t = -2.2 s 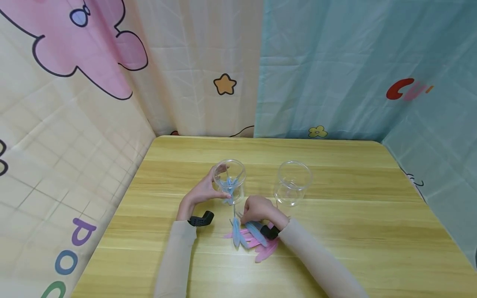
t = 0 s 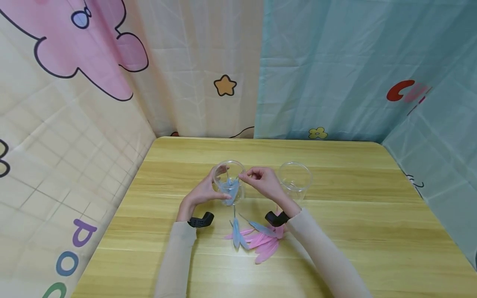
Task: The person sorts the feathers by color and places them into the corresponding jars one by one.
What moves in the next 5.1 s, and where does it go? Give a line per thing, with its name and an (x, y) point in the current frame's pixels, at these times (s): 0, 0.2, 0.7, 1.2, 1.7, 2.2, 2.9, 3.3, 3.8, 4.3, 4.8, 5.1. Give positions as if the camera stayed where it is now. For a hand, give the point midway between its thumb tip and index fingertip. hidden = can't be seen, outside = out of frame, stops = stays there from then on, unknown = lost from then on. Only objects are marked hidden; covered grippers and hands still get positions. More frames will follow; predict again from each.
light blue feather: (262, 228) (262, 228) (262, 228) (260, 228) (261, 231) (259, 231) (257, 226) (245, 185) (235, 174) (232, 189) hidden hidden
right hand: (240, 180) (241, 198) (248, 222) (248, 222) (249, 224) (247, 225) (248, 211) (249, 171) (241, 163) (241, 185) (237, 218) (233, 222)

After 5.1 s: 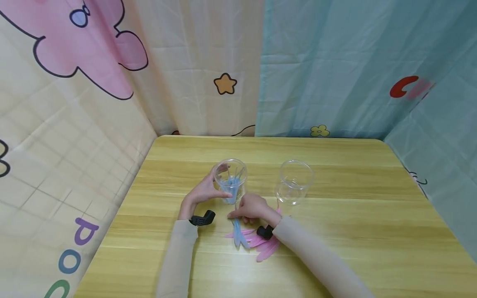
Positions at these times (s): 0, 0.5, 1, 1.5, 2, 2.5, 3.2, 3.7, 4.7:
light blue feather: (237, 233) (239, 236) (243, 237) (247, 232) (241, 183) (239, 173) (235, 188) hidden hidden
right hand: (235, 220) (234, 224) (234, 225) (236, 219) (241, 173) (243, 164) (240, 192) (239, 227) (236, 234)

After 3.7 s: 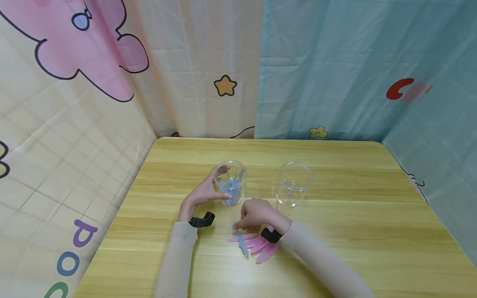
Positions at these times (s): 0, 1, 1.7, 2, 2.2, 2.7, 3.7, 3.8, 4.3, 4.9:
light blue feather: (242, 243) (245, 242) (248, 236) (248, 223) (244, 202) (240, 174) (237, 184) hidden hidden hidden
right hand: (238, 228) (235, 235) (233, 231) (233, 213) (234, 187) (241, 155) (292, 145) (304, 147) (301, 175) (293, 182)

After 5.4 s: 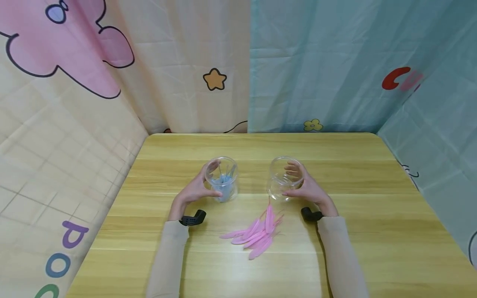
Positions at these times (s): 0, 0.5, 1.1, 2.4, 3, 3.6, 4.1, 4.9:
pink feather: (270, 219) (270, 219) (270, 219) (254, 217) (268, 192) (283, 167) (285, 186) (285, 186)
left hand: (217, 177) (226, 163) (269, 205) (266, 209) (278, 178) (285, 154) (267, 191) (256, 223)

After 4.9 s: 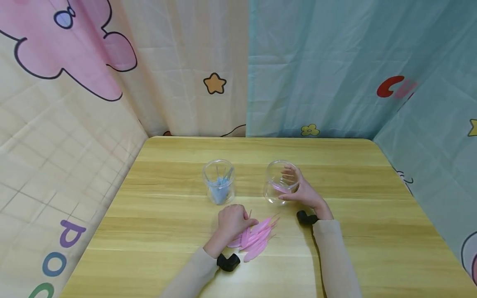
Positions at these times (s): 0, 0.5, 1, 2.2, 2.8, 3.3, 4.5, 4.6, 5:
pink feather: (245, 235) (241, 234) (239, 233) (283, 164) (277, 190) stops
left hand: (251, 226) (252, 225) (253, 221) (283, 155) (274, 173) (271, 214) (270, 220) (271, 219) (270, 215)

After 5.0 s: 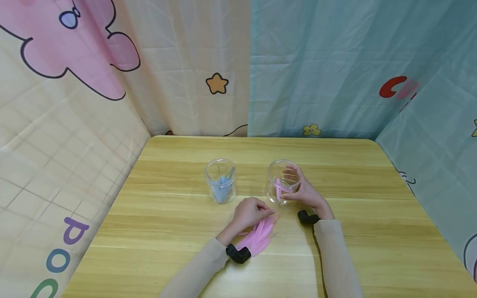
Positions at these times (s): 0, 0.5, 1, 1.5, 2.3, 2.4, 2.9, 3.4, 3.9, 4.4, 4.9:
pink feather: (259, 229) (265, 208) (279, 162) (281, 189) (281, 189) (281, 189) (281, 189) (281, 189) hidden hidden hidden
pink feather: hidden (258, 232) (258, 232) (258, 232) (258, 232) (258, 232) (257, 236) (260, 236) (266, 216) (282, 169) (282, 188)
left hand: (271, 214) (276, 184) (280, 140) (282, 156) (274, 206) (275, 213) (275, 225) (275, 221) (279, 206) (283, 158) (289, 161)

